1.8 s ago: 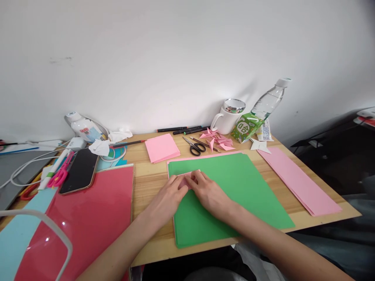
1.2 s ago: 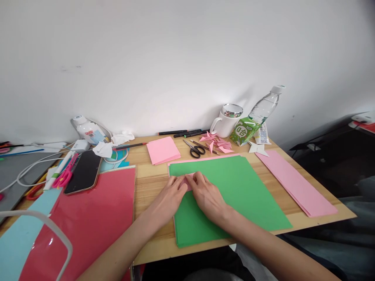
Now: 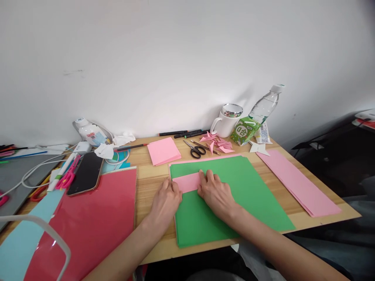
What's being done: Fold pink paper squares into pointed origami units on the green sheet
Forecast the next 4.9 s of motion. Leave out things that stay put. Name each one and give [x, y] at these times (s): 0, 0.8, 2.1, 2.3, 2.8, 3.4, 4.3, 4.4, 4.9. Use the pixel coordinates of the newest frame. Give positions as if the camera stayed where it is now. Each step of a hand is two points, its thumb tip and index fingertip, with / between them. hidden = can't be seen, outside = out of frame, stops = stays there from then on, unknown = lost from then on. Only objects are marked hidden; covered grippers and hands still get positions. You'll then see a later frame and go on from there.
left hand: [175, 190]/[177, 191] [183, 195]/[182, 185] [182, 190]/[180, 196] [179, 188]/[179, 195] [171, 181]/[175, 177] [189, 227]/[191, 190] [191, 205]/[188, 194] [190, 203]/[189, 192] [187, 201]/[185, 198]
right hand: [202, 183]/[201, 172] [196, 196]/[186, 178] [194, 189]/[188, 181] [193, 188]/[187, 180] [194, 184]/[182, 166] [192, 203]/[190, 192] [195, 190]/[192, 192] [194, 189]/[193, 191] [191, 189]/[194, 191]

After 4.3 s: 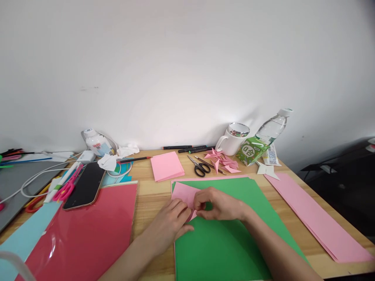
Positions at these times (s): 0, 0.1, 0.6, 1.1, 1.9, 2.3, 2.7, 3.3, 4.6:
left hand: [195, 232]/[193, 218] [194, 230]/[194, 216] [191, 227]/[188, 223] [191, 225]/[185, 222] [191, 220]/[194, 211] [192, 219]/[195, 216] [190, 226]/[189, 208] [202, 236]/[199, 228] [204, 244]/[198, 234]
right hand: [200, 215]/[197, 217] [200, 214]/[198, 215] [196, 213]/[199, 215] [198, 209]/[201, 211] [196, 206]/[200, 209] [198, 213]/[197, 211] [198, 211]/[194, 212] stops

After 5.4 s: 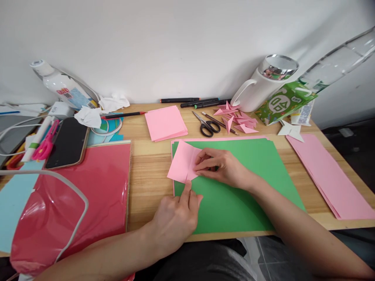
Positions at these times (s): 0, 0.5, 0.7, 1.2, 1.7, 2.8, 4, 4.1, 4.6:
left hand: [202, 197]/[195, 197] [198, 192]/[194, 197] [199, 193]/[194, 196] [202, 200]/[198, 191] [200, 197]/[195, 191] [202, 196]/[200, 176] [202, 197]/[199, 179] stops
right hand: [198, 173]/[195, 174] [198, 172]/[195, 174] [198, 172]/[195, 175] [198, 172]/[196, 176] [198, 172]/[196, 176] [201, 169]/[202, 171] [200, 169]/[202, 169] [201, 171]/[202, 172] [209, 169]/[207, 170]

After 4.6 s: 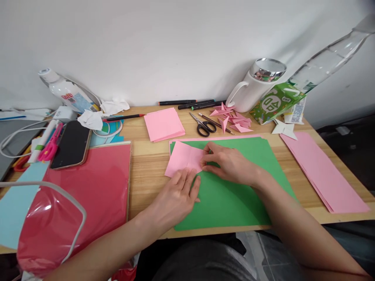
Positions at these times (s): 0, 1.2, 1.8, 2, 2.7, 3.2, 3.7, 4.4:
left hand: [200, 198]/[199, 177] [197, 192]/[186, 191] [189, 184]/[193, 178] [188, 182]/[194, 175] [176, 174]/[184, 167] [184, 176]/[189, 172] [180, 166]/[185, 166] [185, 178]/[188, 175]
right hand: [206, 167]/[204, 168] [204, 166]/[203, 165] [205, 154]/[204, 154] [206, 149]/[203, 149] [203, 158]/[201, 158] [204, 159]/[199, 159] [203, 189]/[204, 178] [195, 166]/[195, 167]

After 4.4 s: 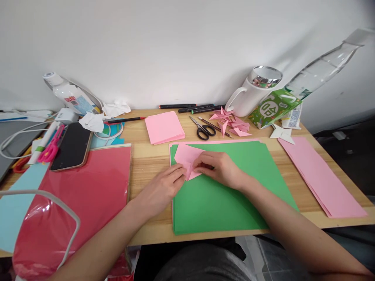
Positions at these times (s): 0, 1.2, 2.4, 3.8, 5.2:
left hand: [185, 181]/[188, 178] [184, 189]/[191, 181] [186, 185]/[191, 183] [186, 187]/[192, 181] [193, 178]/[195, 175]

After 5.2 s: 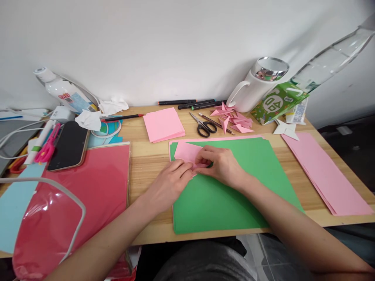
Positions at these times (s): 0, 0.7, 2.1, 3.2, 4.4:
pink paper square: [190, 158] [191, 158] [200, 162] [196, 162] [196, 161]
left hand: [193, 177]/[195, 174] [194, 179]/[198, 174] [183, 179]/[186, 177] [185, 179]/[190, 171] [184, 185]/[189, 175]
right hand: [194, 169]/[198, 166] [199, 169]/[204, 169] [212, 154]/[205, 155] [198, 169]/[202, 170] [198, 164]/[201, 168]

